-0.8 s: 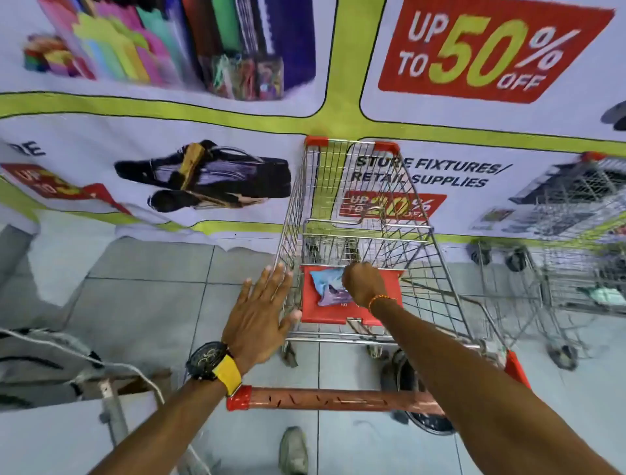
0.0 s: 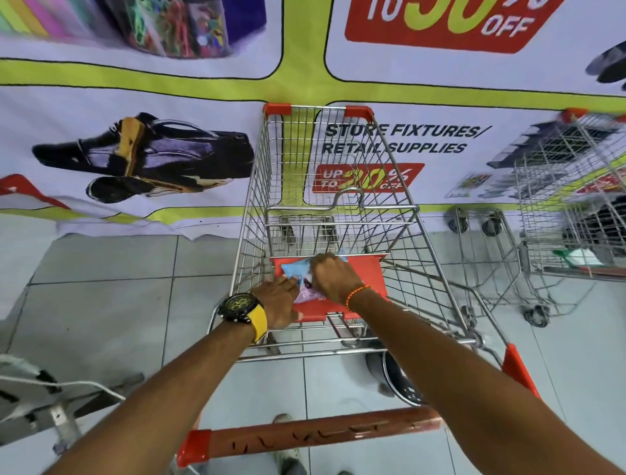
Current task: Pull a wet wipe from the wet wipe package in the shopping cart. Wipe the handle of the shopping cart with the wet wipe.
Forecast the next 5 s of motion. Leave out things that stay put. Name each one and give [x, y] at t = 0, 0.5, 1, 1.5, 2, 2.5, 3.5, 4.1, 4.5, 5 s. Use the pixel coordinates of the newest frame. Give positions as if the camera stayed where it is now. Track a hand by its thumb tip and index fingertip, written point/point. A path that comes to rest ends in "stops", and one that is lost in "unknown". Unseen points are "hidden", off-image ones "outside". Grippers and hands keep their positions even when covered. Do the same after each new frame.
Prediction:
white wet wipe: hidden [315, 277] [314, 276] [327, 263] [343, 277] [351, 355] [334, 439] [348, 434] [488, 429] [295, 444]
left hand: [302, 314]/[299, 280] [303, 315]/[298, 282] [302, 312]/[297, 280] [305, 312]/[299, 281] [293, 283]/[296, 266] [322, 352]/[328, 344] [236, 408]/[238, 360] [202, 380]/[216, 344] [205, 385]/[219, 350] [203, 392]/[220, 356]
right hand: [311, 277]/[318, 269] [326, 280]/[328, 271] [328, 274]/[325, 279] [341, 257]/[341, 259] [349, 277]/[350, 270] [376, 338]/[372, 330] [279, 454]/[273, 420] [299, 439]/[300, 410] [455, 420]/[444, 393] [229, 456]/[229, 431]

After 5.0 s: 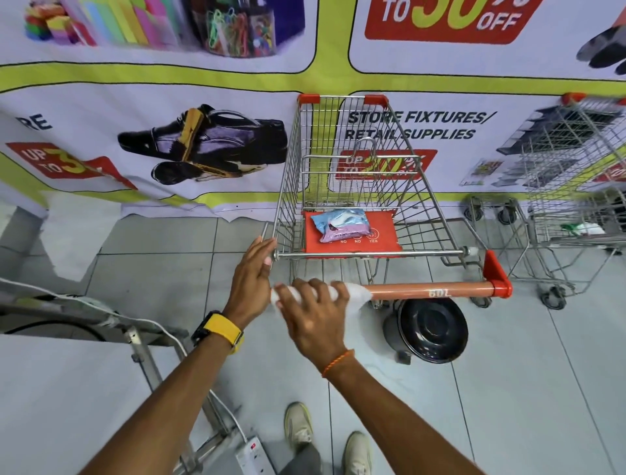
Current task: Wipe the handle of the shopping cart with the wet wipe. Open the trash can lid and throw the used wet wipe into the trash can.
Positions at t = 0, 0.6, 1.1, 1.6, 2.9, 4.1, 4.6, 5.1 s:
white wet wipe: [328, 295] [456, 293] [369, 294] [390, 293] [480, 288] [542, 309] [570, 345] [602, 340]
left hand: [267, 256]/[275, 243] [265, 256]/[274, 244] [269, 256]/[278, 246] [270, 256]/[278, 245] [271, 258]/[280, 249] [310, 286]/[316, 243] [513, 255]/[512, 227] [545, 275]/[518, 251]
right hand: [284, 298]/[283, 284] [427, 290]/[421, 279] [327, 297]/[326, 282] [352, 297]/[352, 281] [453, 287]/[444, 276] [559, 288]/[549, 281] [588, 348]/[580, 354] [605, 349]/[596, 348]

